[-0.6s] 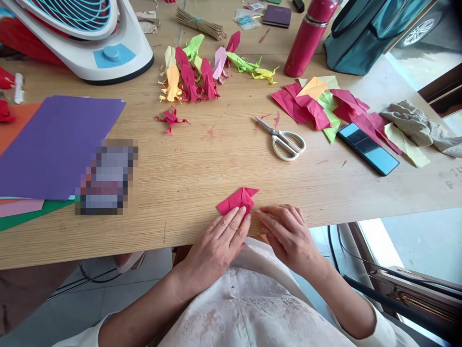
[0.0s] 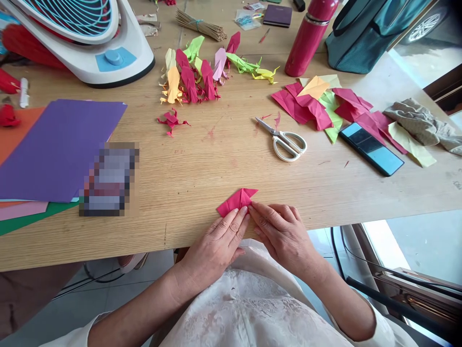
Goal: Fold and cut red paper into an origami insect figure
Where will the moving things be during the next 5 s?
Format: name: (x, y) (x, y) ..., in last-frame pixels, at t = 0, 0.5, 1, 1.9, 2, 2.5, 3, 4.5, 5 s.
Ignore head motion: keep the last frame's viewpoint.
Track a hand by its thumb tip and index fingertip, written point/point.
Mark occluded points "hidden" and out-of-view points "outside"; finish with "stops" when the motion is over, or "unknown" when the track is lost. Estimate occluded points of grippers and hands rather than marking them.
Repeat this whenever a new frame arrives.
folded red origami paper: (238, 201) (238, 200) (238, 201) (238, 201) (238, 201) (237, 200) (237, 199) (241, 203) (243, 214)
left hand: (246, 249)/(248, 216) (248, 252)/(249, 218) (247, 253)/(249, 218) (253, 263)/(251, 220) (253, 264)/(250, 220) (251, 262)/(249, 217) (247, 244)/(251, 219) (236, 229)/(247, 222) (232, 245)/(242, 237)
right hand: (258, 228)/(246, 208) (260, 227)/(251, 204) (257, 227)/(250, 206) (257, 227)/(248, 207) (255, 227)/(248, 207) (249, 232)/(248, 208) (253, 231)/(246, 206) (252, 248)/(243, 225) (256, 252)/(241, 241)

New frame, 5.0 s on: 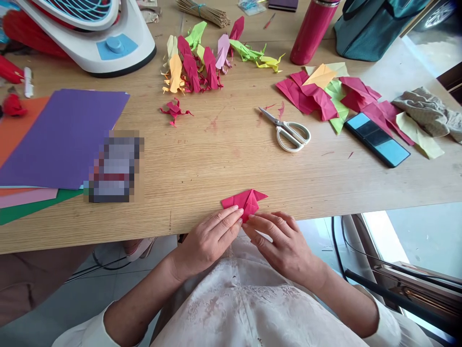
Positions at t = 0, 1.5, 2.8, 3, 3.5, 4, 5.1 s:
left hand: (234, 231)/(243, 224) (235, 218)/(243, 217) (237, 208)/(243, 207) (238, 208)/(251, 199) (234, 226)/(249, 209) (239, 236)/(249, 209) (241, 242)/(249, 209)
right hand: (257, 238)/(243, 228) (256, 220)/(253, 217) (256, 208)/(253, 208) (256, 207)/(252, 208) (256, 205)/(251, 208) (272, 227)/(260, 214) (261, 228)/(261, 206)

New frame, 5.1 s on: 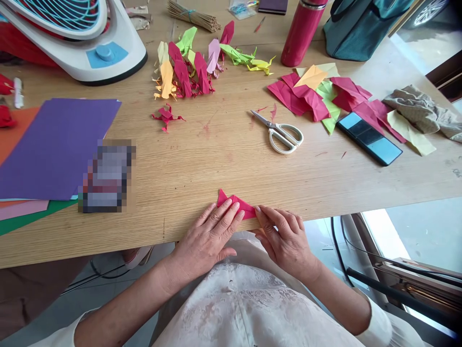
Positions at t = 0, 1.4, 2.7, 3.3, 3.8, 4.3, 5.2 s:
folded red origami paper: (238, 205) (234, 203) (226, 140) (230, 146) (233, 139) (235, 146) (232, 154)
left hand: (238, 247)/(244, 213) (250, 245)/(250, 210) (223, 127)/(229, 134) (233, 138)/(233, 146) (231, 140)/(226, 146) (233, 143)/(229, 147) (218, 131)/(223, 121)
right hand: (257, 233)/(255, 210) (252, 234)/(252, 208) (222, 151)/(229, 167) (223, 150)/(234, 164) (224, 153)/(234, 157) (227, 160)/(234, 161) (230, 165)/(239, 164)

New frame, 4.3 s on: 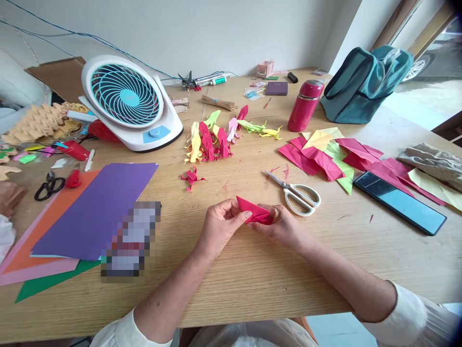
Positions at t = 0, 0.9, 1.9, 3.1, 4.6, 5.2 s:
folded red origami paper: (254, 212) (252, 220) (260, 206) (255, 198) (255, 208) (255, 210)
left hand: (253, 212)/(249, 213) (240, 205)/(244, 195) (250, 225)/(259, 221) (264, 224)/(253, 228) stops
right hand: (247, 227)/(254, 226) (250, 232)/(259, 230) (262, 203)/(257, 186) (255, 206)/(264, 212) (250, 211)/(250, 224) (257, 203)/(255, 206)

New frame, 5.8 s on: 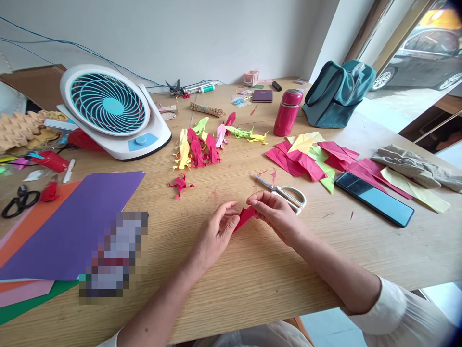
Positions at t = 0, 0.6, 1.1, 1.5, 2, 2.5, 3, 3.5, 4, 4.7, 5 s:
folded red origami paper: (245, 216) (239, 218) (243, 232) (242, 248) (248, 252) stops
left hand: (242, 217)/(240, 206) (231, 214)/(231, 211) (233, 226)/(236, 226) (230, 245)/(233, 250) (242, 266)/(253, 260) (244, 259)/(250, 258) (244, 256)/(251, 258) (245, 255)/(250, 258) (241, 252)/(247, 257) stops
right hand: (249, 200)/(250, 204) (246, 213)/(245, 208) (262, 228)/(255, 230) (263, 247)/(257, 253) (268, 269)/(259, 264) (263, 268)/(256, 261) (266, 272)/(258, 262) (264, 263)/(261, 266) (260, 255)/(264, 263) (260, 253)/(264, 261) (263, 250)/(265, 259)

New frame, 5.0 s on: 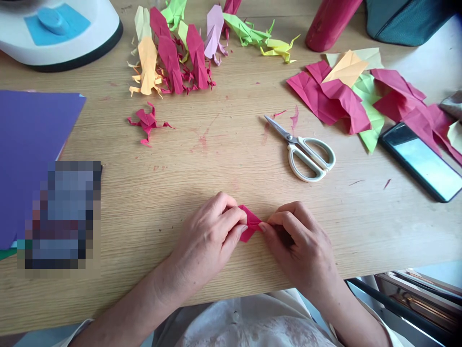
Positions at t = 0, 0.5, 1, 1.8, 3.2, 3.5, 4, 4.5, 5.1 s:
left hand: (240, 220)/(243, 229) (240, 219)/(241, 227) (238, 219)/(240, 226) (244, 218)/(244, 221) (244, 218)/(245, 214) (243, 214)/(237, 181) (247, 215)/(242, 178) (243, 214)/(242, 181) (239, 212)/(241, 183)
right hand: (267, 222)/(268, 233) (269, 220)/(269, 232) (269, 220)/(270, 231) (267, 219)/(269, 229) (253, 261)/(255, 226) (254, 258)/(259, 224) (258, 255)/(258, 223) (255, 260)/(261, 223) (254, 260)/(256, 225)

